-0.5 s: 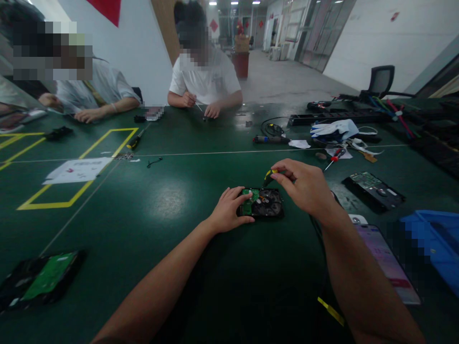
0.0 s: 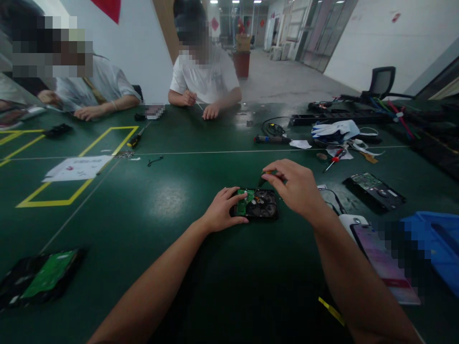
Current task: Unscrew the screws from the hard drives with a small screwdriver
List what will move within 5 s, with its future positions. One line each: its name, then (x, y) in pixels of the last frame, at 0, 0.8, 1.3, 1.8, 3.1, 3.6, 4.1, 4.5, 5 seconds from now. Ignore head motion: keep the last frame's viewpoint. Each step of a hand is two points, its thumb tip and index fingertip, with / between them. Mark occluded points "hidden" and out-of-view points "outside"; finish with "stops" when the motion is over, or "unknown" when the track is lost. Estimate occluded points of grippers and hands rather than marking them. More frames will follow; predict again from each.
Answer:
small yellow and black screwdriver: (266, 177) (265, 176) (264, 175) (264, 177) (265, 176) (260, 175) (259, 184) (264, 191) (277, 196)
left hand: (247, 222)/(247, 194) (240, 220)/(244, 192) (241, 219)/(244, 190) (241, 218)/(244, 191) (241, 218)/(245, 198) (246, 222)/(247, 196) (243, 228)/(245, 204) (242, 234)/(244, 209) (243, 236)/(244, 210)
right hand: (267, 174)/(263, 173) (268, 170)/(270, 172) (264, 172)/(264, 172) (267, 173)/(258, 168) (264, 171)/(268, 172) (262, 171)/(259, 169) (255, 186)/(254, 172) (259, 197)/(263, 179) (273, 202)/(279, 183)

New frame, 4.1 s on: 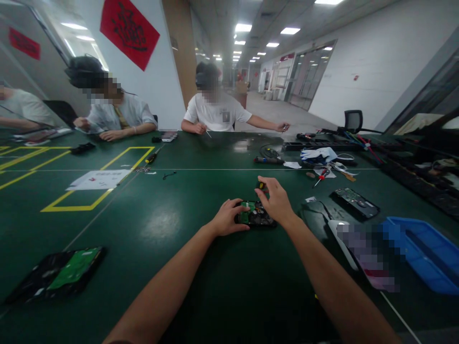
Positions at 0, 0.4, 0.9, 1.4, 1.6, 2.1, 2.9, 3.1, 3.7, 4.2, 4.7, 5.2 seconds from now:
small yellow and black screwdriver: (262, 187) (266, 193) (275, 197) (266, 195) stops
left hand: (248, 229)/(249, 209) (248, 234)/(248, 213) (249, 235)/(248, 214) (240, 215)/(249, 213) (239, 213)/(248, 212) (245, 215)/(249, 212) (239, 211)/(241, 206) (236, 209)/(237, 206) (235, 206)/(235, 207) (242, 212)/(242, 208) (256, 235)/(250, 210) (254, 234)/(250, 211)
right hand: (259, 189)/(258, 179) (262, 197)/(265, 184) (272, 201)/(276, 187) (265, 190)/(264, 187) (265, 189)/(264, 188) (268, 193)/(262, 191) (269, 191)/(265, 189) (268, 190)/(266, 189) (268, 190)/(267, 190) (268, 191)/(263, 188) (268, 189)/(266, 187) (269, 189)/(267, 189)

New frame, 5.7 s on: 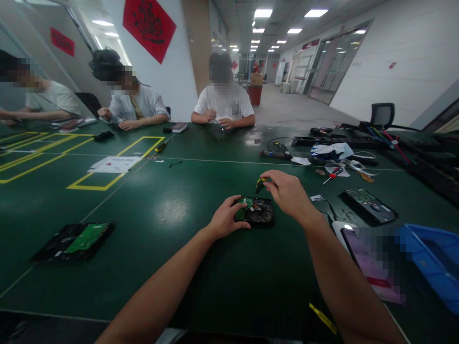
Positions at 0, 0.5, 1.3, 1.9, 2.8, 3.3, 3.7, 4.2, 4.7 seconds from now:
left hand: (249, 226)/(247, 205) (249, 227)/(247, 205) (249, 227)/(247, 205) (250, 226)/(247, 205) (250, 226)/(247, 205) (239, 206)/(247, 204) (236, 204)/(247, 205) (243, 208)/(247, 205) (248, 226)/(247, 204)

